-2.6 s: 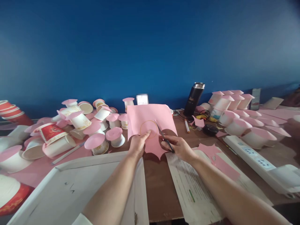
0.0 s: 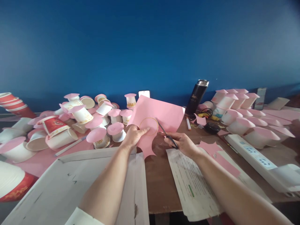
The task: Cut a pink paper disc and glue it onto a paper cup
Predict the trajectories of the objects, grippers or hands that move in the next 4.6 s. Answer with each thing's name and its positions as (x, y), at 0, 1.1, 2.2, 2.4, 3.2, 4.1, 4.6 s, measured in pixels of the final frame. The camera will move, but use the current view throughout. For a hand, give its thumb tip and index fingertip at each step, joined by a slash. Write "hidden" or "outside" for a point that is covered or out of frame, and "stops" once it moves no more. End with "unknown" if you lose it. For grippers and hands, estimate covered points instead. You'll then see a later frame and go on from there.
pink paper sheet: (158, 114) (159, 115) (161, 116) (161, 116) (162, 116) (164, 118) (165, 118)
left hand: (148, 129)/(141, 132) (152, 133)/(141, 136) (150, 131)/(145, 130) (150, 131)/(145, 130) (150, 130)/(144, 130) (151, 132)/(141, 133) (150, 132)/(150, 128)

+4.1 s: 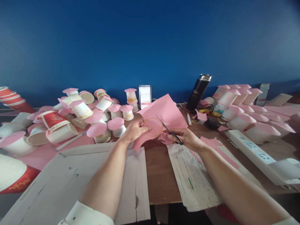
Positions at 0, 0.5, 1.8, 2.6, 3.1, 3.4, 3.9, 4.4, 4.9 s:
black-handled scissors: (169, 131) (169, 131) (173, 122) (166, 127) stops
pink paper sheet: (165, 112) (166, 113) (175, 106) (168, 111) (169, 111) (169, 111) (170, 110) (170, 110) (173, 113)
pink paper disc piece: (153, 127) (152, 127) (160, 112) (153, 118) stops
left hand: (151, 127)/(142, 128) (151, 127)/(151, 123) (158, 125)/(157, 122) (157, 121)/(157, 126) (159, 122)/(158, 127) (158, 123)/(157, 128) (157, 122)/(156, 126) (156, 120)/(153, 125) (157, 122)/(156, 125)
right hand: (168, 136)/(162, 132) (167, 136)/(164, 134) (172, 126)/(166, 122) (164, 132)/(160, 128) (166, 131)/(161, 126) (166, 131)/(160, 126) (166, 131)/(161, 127) (165, 132)/(160, 129) (166, 132)/(162, 130)

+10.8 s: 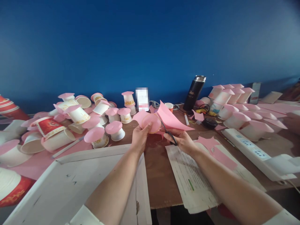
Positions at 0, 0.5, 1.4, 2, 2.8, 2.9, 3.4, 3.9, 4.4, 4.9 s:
pink paper sheet: (172, 119) (170, 121) (169, 121) (169, 121) (171, 123) (171, 123) (172, 123) (172, 125) (173, 124) (166, 126)

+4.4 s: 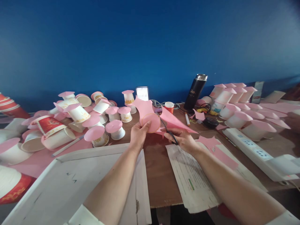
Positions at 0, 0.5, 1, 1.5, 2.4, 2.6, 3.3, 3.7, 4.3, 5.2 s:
pink paper sheet: (173, 122) (165, 126) stops
left hand: (150, 121)/(151, 122) (150, 121)/(150, 121) (150, 121)/(149, 119) (147, 120)/(147, 118) (154, 123)/(153, 122) (155, 123)/(154, 122) (154, 123)/(154, 122) (154, 124)/(154, 123) (154, 123)/(154, 122) (152, 123)/(151, 123)

